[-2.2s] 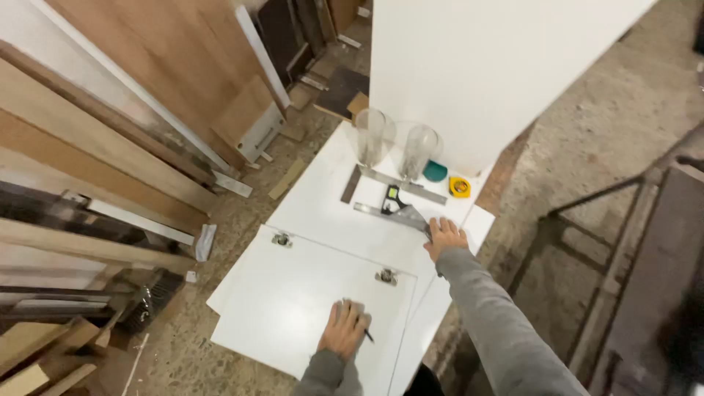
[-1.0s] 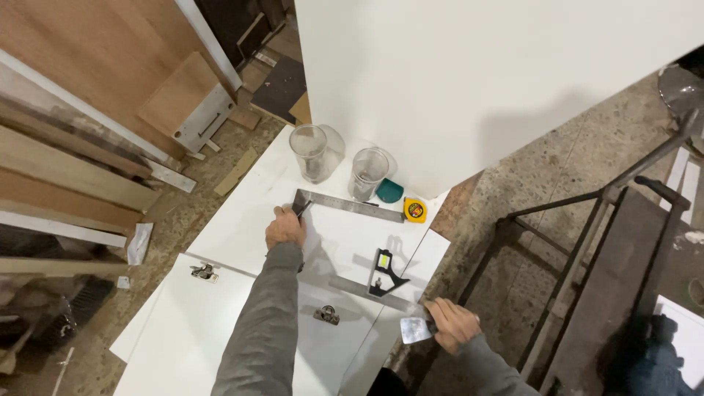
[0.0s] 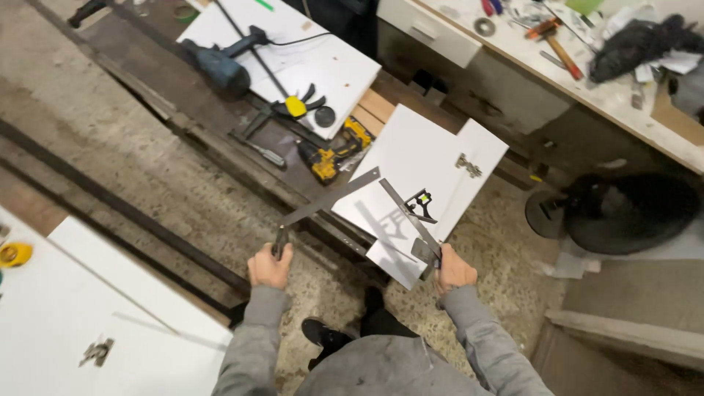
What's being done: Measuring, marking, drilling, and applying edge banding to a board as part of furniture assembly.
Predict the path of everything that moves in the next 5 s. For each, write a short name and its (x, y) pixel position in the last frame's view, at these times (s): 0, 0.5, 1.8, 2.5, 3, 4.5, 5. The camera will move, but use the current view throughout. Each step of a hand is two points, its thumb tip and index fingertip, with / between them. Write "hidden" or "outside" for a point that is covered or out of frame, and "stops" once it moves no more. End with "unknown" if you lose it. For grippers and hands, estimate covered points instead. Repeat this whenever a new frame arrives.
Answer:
black pencil: (277, 242) (431, 228) (305, 145) (216, 169) (182, 145) outside (10, 236)
combination square: (414, 211) (497, 188) (364, 52) (324, 35) (318, 37) hidden hidden
try square with dark handle: (322, 202) (459, 183) (330, 72) (291, 58) (292, 61) hidden hidden
red cordless screwdriver: hidden hidden outside outside outside outside (34, 164)
left hand: (291, 245)/(277, 253) (452, 230)/(448, 240) (317, 143)/(315, 146) (224, 162)/(228, 169) (191, 137)/(193, 143) outside outside/(8, 237)
right hand: (440, 268)/(442, 250) (479, 228)/(476, 232) (357, 92)/(371, 92) (317, 65)/(335, 65) (312, 78)/(331, 67) outside (52, 139)/(1, 147)

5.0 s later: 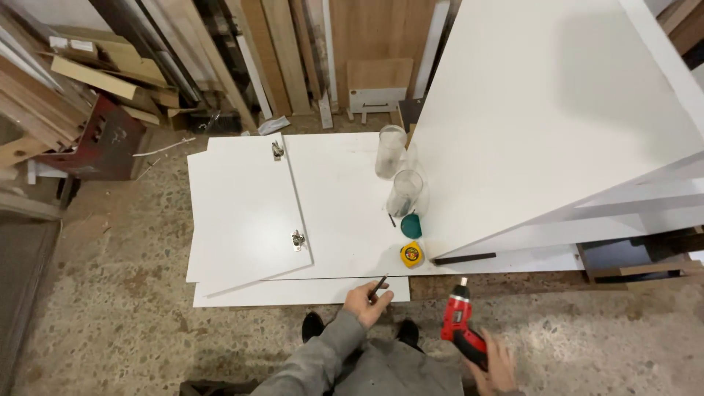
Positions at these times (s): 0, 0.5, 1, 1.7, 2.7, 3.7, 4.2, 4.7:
black pencil: (377, 287) (274, 277) (291, 270) (313, 263) (305, 273) (400, 259) (466, 250) (461, 247)
red cordless screwdriver: (460, 326) (344, 247) stops
yellow tape measure: (411, 254) (411, 254) (409, 254) (377, 248) stops
left hand: (389, 292)/(384, 283) (282, 285)/(281, 282) (297, 277)/(298, 272) (322, 269)/(321, 265) (315, 281)/(314, 266) (483, 266)/(461, 228) (484, 238)/(481, 234) (479, 232)/(475, 235)
right hand: (469, 360)/(485, 327) (348, 273)/(355, 245) (397, 262)/(412, 239) (386, 272)/(394, 256) (367, 298)/(374, 288) (555, 277)/(562, 268) outside (689, 242)/outside

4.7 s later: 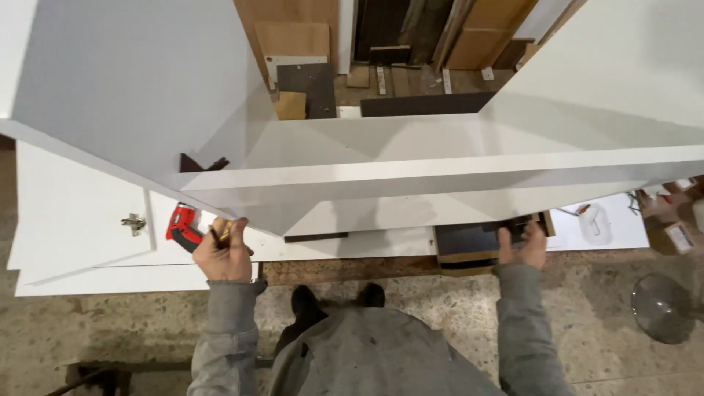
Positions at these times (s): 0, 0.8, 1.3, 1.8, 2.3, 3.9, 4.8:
black pencil: (216, 238) (546, 289) outside outside outside hidden outside
white plastic tub of screws: hidden hidden (686, 144) (686, 144) (686, 144) outside outside
clear plastic box with orange latch: (594, 222) (594, 222) (594, 222) (594, 222) (594, 222) (594, 222) (621, 222)
white cabinet carcass: (363, 160) (363, 160) (363, 160) (455, 152) (438, 150) hidden (390, 122)
dark wooden corner jig with slotted sides: (484, 242) (484, 242) (509, 230) (513, 230) (526, 230) stops
left hand: (241, 221)/(241, 223) (540, 246)/(549, 229) outside outside outside unknown
right hand: (502, 229)/(532, 220) (559, 218)/(576, 206) (544, 221)/(551, 202) (535, 223)/(542, 209) (584, 185)/(593, 174) outside (612, 241)/(634, 206)

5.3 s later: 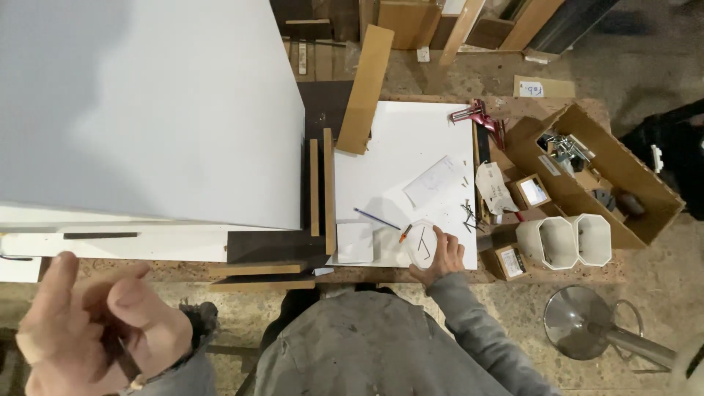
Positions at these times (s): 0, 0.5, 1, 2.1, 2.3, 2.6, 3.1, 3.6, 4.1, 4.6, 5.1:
black pencil: (123, 359) outside outside outside outside outside outside outside outside (40, 253) (65, 281)
clear plastic box with orange latch: (421, 243) (302, 277) (164, 225) outside outside outside outside outside hidden hidden hidden
white cabinet carcass: (154, 126) (154, 126) (154, 126) (154, 126) (154, 126) (154, 126) (154, 126) (154, 126) (154, 126) outside outside
dark wooden corner jig with slotted sides: (280, 244) (280, 244) (280, 244) (280, 244) (280, 244) (280, 244) (280, 244) (280, 244) (280, 244) (286, 222) (292, 223)
left hand: (113, 285)/(62, 270) outside outside outside outside outside outside outside outside (63, 150)/outside (13, 133)/outside
right hand: (411, 269)/(436, 228) (304, 304)/(314, 258) (170, 254)/(172, 209) outside outside outside outside (230, 300)/(240, 280) (308, 271)/(329, 259) (287, 218)/(305, 180) (302, 218)/(319, 186)

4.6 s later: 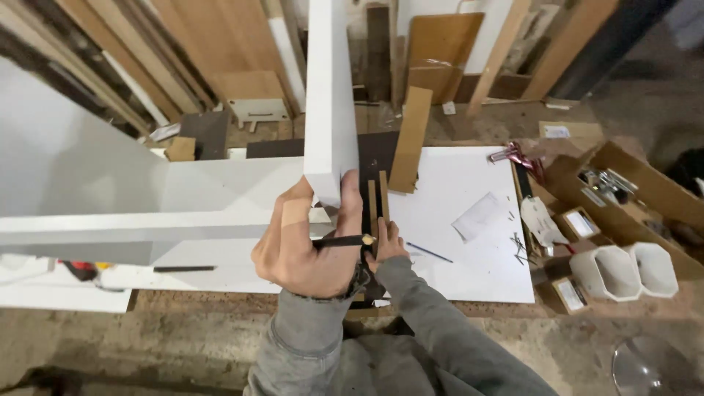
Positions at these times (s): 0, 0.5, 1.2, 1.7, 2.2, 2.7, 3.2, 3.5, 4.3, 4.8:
black pencil: (341, 241) (357, 259) (342, 269) (347, 262) (331, 264) (312, 267) (291, 270) (287, 274) (281, 288) (280, 288)
white cabinet carcass: (225, 198) (217, 193) (216, 187) (231, 189) (235, 194) (233, 194) (221, 200) (223, 197) (218, 209) (228, 200)
dark wooden corner jig with slotted sides: (368, 259) (371, 262) (456, 262) (476, 250) stops
dark brown board: (368, 152) (368, 152) (368, 152) (368, 152) (389, 109) (376, 174) (372, 189) (359, 233) (360, 248) (357, 253)
left hand: (355, 177)/(310, 169) (336, 166)/(319, 190) (320, 167)/(306, 164) (328, 176)/(310, 171) (336, 173)/(313, 170) (336, 174)/(312, 166) (295, 182)/(275, 181) (294, 180)/(267, 182) (291, 189)/(258, 191) (303, 198)/(260, 184)
right hand: (368, 255)/(385, 220) (379, 256)/(393, 227) (493, 268)/(511, 241) (410, 236)/(415, 210) (388, 206)/(400, 170) (369, 259)/(375, 229) (371, 258)/(380, 216) (374, 299)/(378, 249) (364, 306)/(371, 257) (379, 310)/(381, 279)

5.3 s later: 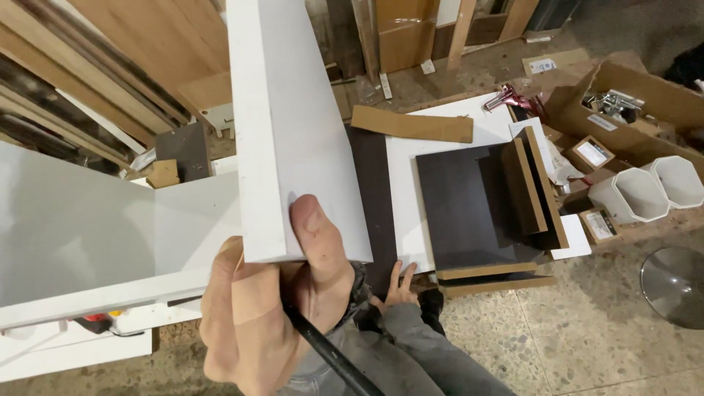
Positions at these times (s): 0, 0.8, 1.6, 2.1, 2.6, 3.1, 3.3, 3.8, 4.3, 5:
black pencil: (328, 352) (283, 348) (369, 359) (364, 356) outside outside hidden hidden hidden hidden
white cabinet carcass: (209, 220) (196, 178) (219, 230) (231, 233) (231, 233) (231, 233) (231, 233) hidden hidden hidden
dark brown board: (376, 209) (408, 235) (418, 237) (390, 228) hidden hidden hidden hidden hidden hidden
left hand: (290, 192)/(259, 201) (266, 232)/(263, 235) (334, 228)/(304, 255) (377, 277)/(295, 276) outside outside outside outside outside outside
right hand: (370, 295)/(404, 262) (431, 310)/(447, 311) (429, 294)/(444, 303) (435, 301)/(448, 300) (378, 338)/(376, 322) (323, 383)/(324, 364) (277, 391)/(284, 367) outside outside outside

